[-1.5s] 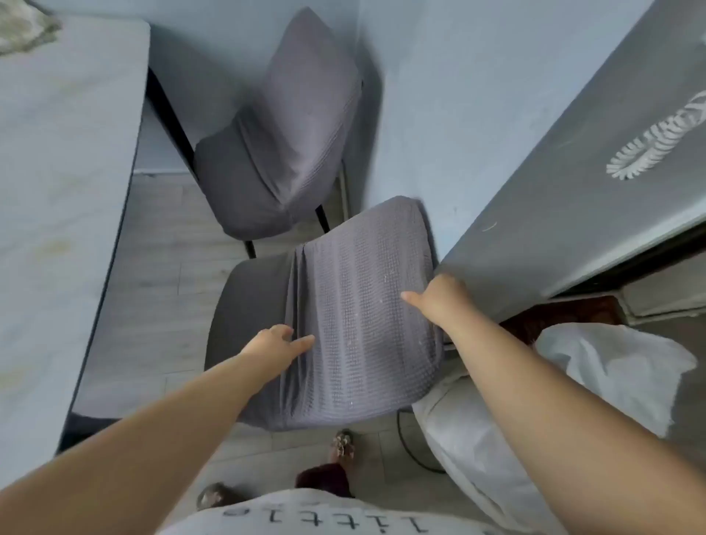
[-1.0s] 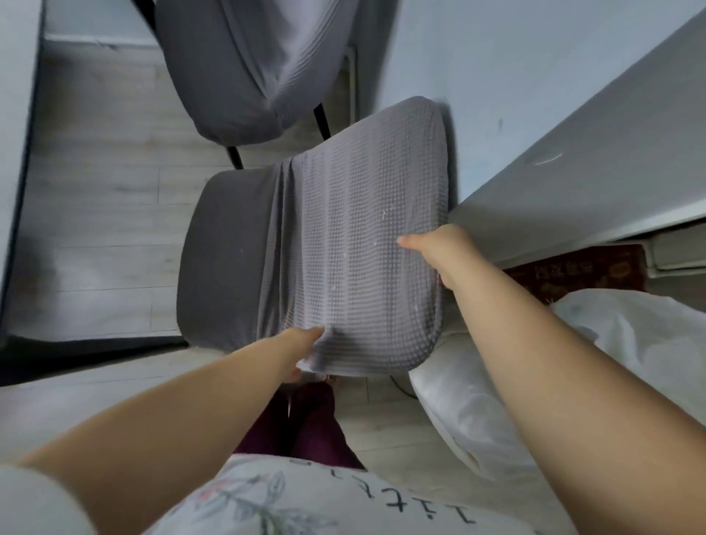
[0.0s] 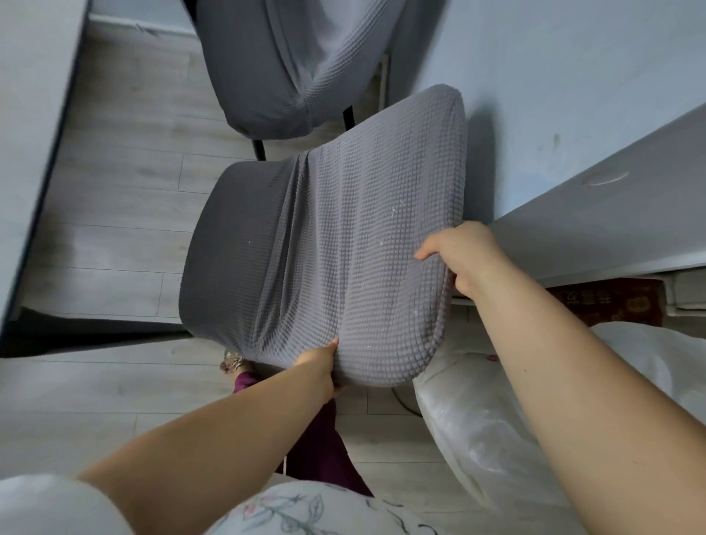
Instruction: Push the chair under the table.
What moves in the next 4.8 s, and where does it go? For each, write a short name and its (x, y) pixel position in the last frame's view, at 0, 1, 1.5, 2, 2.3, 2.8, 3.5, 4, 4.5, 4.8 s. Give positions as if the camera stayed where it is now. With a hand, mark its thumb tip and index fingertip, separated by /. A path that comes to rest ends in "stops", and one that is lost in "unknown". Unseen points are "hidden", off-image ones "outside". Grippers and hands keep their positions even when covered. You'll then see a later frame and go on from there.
gray fabric-covered chair: (336, 248) (291, 218) (244, 209) (213, 192) (205, 190) (188, 188) (163, 175) (158, 120) stops
left hand: (344, 333)/(335, 351) (270, 320)/(271, 316) (197, 303)/(196, 298) (137, 296)/(140, 293) (116, 294)/(120, 293) (77, 298)/(84, 298) (47, 205)/(76, 207) outside outside outside
right hand: (412, 260)/(427, 241) (324, 187)/(326, 164) (238, 167)/(247, 148) (171, 161)/(174, 142) (149, 167)/(153, 150) (111, 170)/(116, 159) (121, 112)/(171, 123) outside outside outside

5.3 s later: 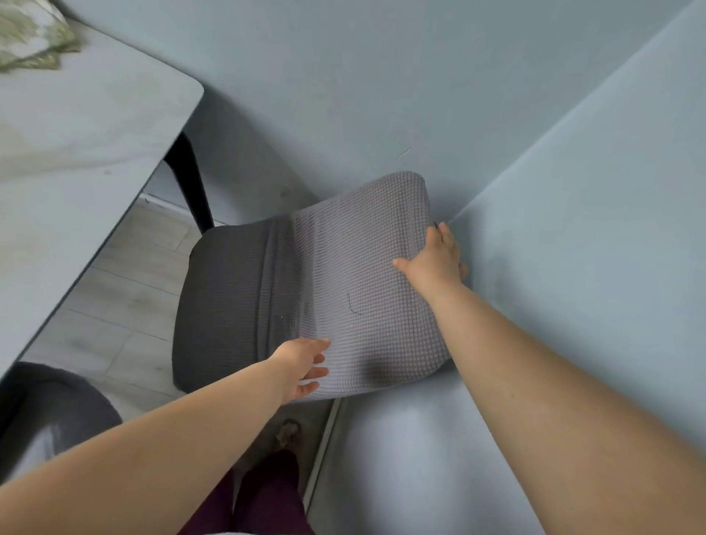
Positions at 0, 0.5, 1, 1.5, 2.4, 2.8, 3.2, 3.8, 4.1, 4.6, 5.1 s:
gray fabric-covered chair: (50, 419) (50, 419) (50, 419) (50, 419) (50, 419) (50, 419) (50, 419) (50, 419) (50, 419) outside outside
gray fabric-covered chair: (320, 292) (322, 295) (322, 291) (304, 278) (224, 258) (198, 257) (187, 254) (159, 263) (163, 237) stops
left hand: (329, 341)/(325, 348) (360, 357)/(362, 374) (365, 359)/(361, 370) (341, 353)/(349, 355) (214, 342)/(220, 335) (145, 355)/(149, 350) (91, 365)/(108, 360) (67, 355)/(74, 362) (66, 335)/(51, 334) (77, 472)/(17, 454) (13, 518)/outside
right hand: (394, 258)/(432, 225) (401, 263)/(420, 261) (401, 270)/(414, 264) (388, 259)/(385, 242) (273, 220)/(275, 201) (222, 238)/(226, 222) (188, 256)/(198, 242) (173, 239)/(209, 209) (96, 268)/(123, 252) (171, 322)/(148, 307) (202, 304)/(174, 302)

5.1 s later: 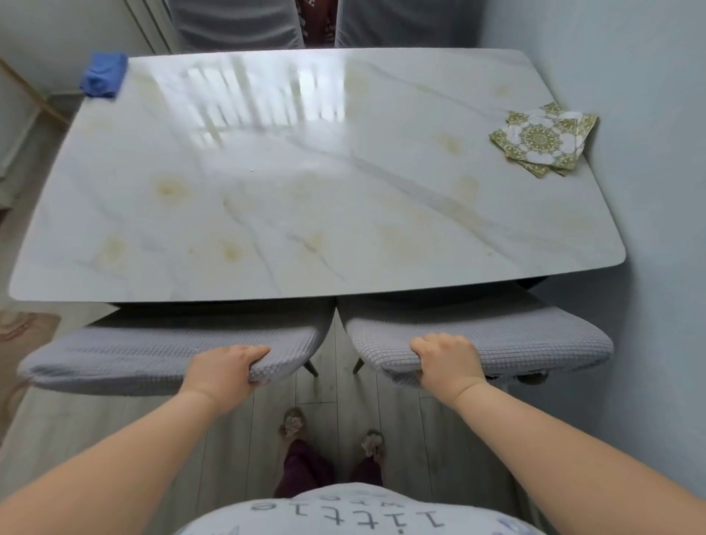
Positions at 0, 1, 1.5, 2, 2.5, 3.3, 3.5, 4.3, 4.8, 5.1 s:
gray fabric-covered chair: (182, 344) (123, 20) stops
gray fabric-covered chair: (474, 333) outside stops
left hand: (270, 366)/(276, 334) (291, 361)/(278, 314) (159, 338)/(137, 307) outside outside outside outside outside outside outside
right hand: (437, 395)/(429, 375) (366, 362)/(369, 323) (215, 335)/(210, 280) outside outside outside outside outside outside outside

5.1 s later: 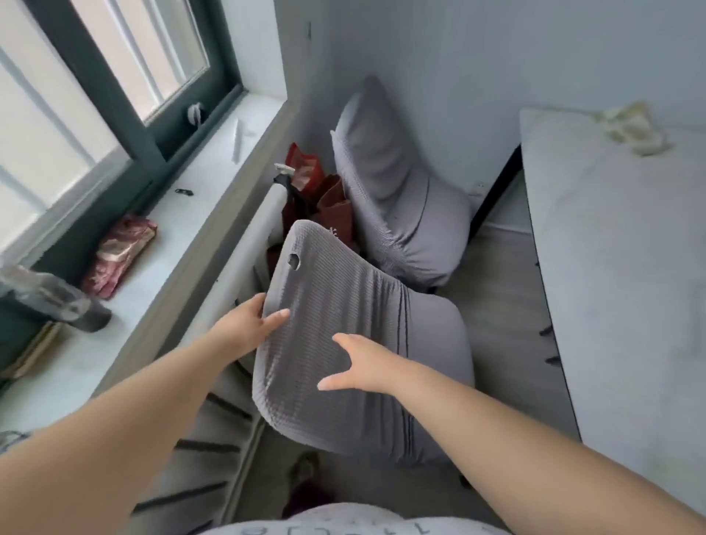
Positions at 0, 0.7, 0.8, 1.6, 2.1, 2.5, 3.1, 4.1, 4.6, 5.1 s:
gray fabric-covered chair with a hole: (359, 342) (360, 346) (362, 348) (412, 347) (438, 333) (459, 336) (476, 347) (473, 347) (473, 359) (473, 359)
left hand: (290, 307)/(268, 293) (297, 297)/(287, 279) (294, 301)/(289, 279) (363, 311)/(360, 305) (404, 289)/(401, 286) (449, 291)/(448, 285) (501, 303)/(501, 292) (505, 289)/(487, 282) (434, 209)/(428, 210) (384, 96)/(378, 100)
right hand: (314, 383)/(335, 331) (246, 389)/(292, 343) (249, 392)/(290, 349) (383, 412)/(383, 397) (442, 369)/(447, 365) (483, 372)/(491, 363) (526, 389)/(527, 380) (508, 359)/(528, 363) (488, 251)/(501, 248) (418, 146)/(431, 144)

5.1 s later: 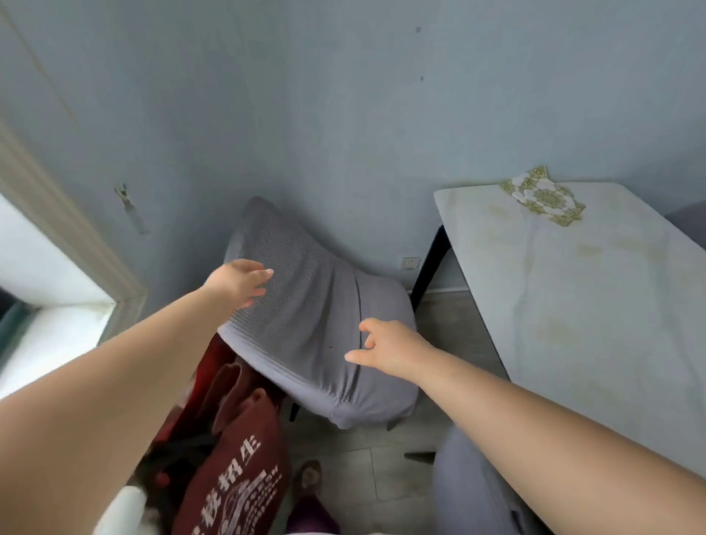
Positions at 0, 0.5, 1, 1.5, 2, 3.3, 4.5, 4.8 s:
gray fabric-covered chair: (314, 320) (314, 320) (308, 300) (315, 303) (339, 302) (413, 273) (435, 266) (436, 265)
left hand: (272, 272)/(265, 270) (250, 241)/(224, 237) (257, 239)/(247, 254) (266, 255)/(258, 262) (293, 265)/(296, 263) (402, 247)/(398, 245) (440, 269)/(432, 267) (441, 268)/(427, 264)
right hand: (344, 353)/(358, 324) (248, 290)/(273, 271) (206, 305)/(257, 278) (233, 309)/(263, 283) (289, 310)/(299, 302) (401, 280)/(408, 278) (456, 303)/(462, 296) (452, 305)/(462, 300)

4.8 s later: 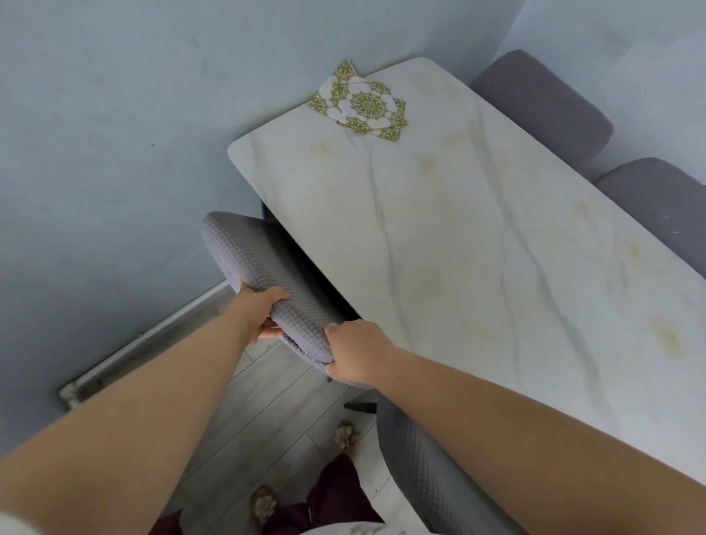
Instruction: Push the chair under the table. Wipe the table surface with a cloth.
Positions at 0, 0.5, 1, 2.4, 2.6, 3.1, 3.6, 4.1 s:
gray fabric-covered chair with a hole: (436, 474) (436, 474) (479, 502) (507, 522) stops
gray fabric-covered chair: (281, 287) (295, 324) (319, 348) (373, 422) stops
left hand: (290, 296)/(268, 289) (326, 337)/(333, 309) (342, 380)/(369, 347) (476, 510)/(489, 456) outside/(577, 527) outside outside outside
right hand: (327, 355)/(334, 336) (388, 424)/(394, 394) outside outside outside outside outside outside

